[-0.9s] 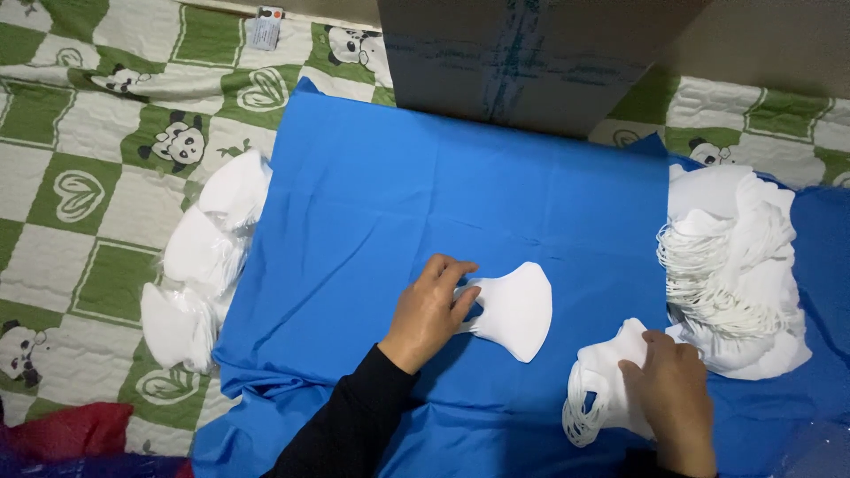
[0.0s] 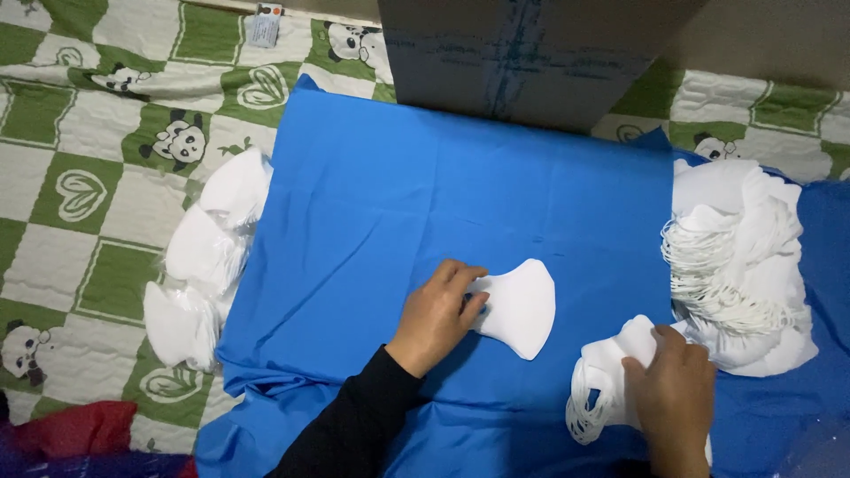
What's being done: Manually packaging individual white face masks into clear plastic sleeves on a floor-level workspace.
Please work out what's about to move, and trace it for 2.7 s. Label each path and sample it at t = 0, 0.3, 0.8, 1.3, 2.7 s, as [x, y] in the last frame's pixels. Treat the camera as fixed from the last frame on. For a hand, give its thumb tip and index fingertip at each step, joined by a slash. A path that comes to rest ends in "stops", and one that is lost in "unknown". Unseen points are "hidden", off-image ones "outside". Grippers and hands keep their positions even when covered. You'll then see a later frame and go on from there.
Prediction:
white face mask: [624, 373] [626, 371] [648, 387] [533, 326] [511, 305]
left hand: [480, 297]/[482, 273] [483, 301]/[486, 278] [507, 318]/[511, 295] [496, 320]/[494, 318] [450, 299]/[455, 279]
right hand: [629, 367]/[660, 331] [632, 363]/[667, 336] [655, 382]/[669, 376] [560, 341]/[576, 293] [535, 320]/[534, 294]

